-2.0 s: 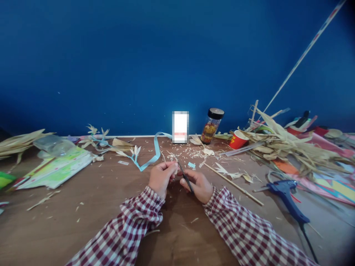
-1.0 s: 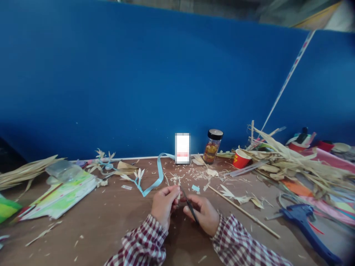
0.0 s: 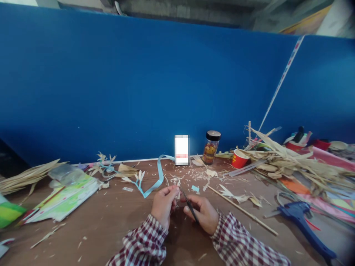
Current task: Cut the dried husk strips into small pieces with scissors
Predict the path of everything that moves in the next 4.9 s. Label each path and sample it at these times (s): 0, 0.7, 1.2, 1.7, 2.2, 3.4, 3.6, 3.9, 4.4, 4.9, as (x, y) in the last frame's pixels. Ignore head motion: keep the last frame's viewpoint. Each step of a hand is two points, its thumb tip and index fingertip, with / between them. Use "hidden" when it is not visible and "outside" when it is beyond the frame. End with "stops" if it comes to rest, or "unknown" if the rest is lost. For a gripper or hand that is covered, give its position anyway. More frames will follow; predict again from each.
right hand: (184, 209)/(180, 203) (184, 208)/(180, 202) (184, 207)/(180, 202) (184, 207)/(180, 201) (184, 207)/(180, 202) (185, 202)/(183, 200) stops

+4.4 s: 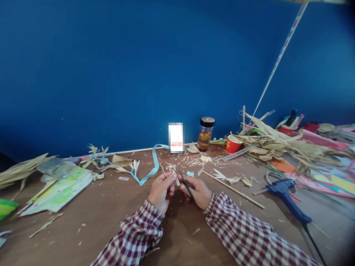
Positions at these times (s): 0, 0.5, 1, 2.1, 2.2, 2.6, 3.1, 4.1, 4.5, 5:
left hand: (177, 175)/(175, 177) (176, 175)/(174, 177) (176, 174)/(173, 170) (176, 174)/(175, 175) stops

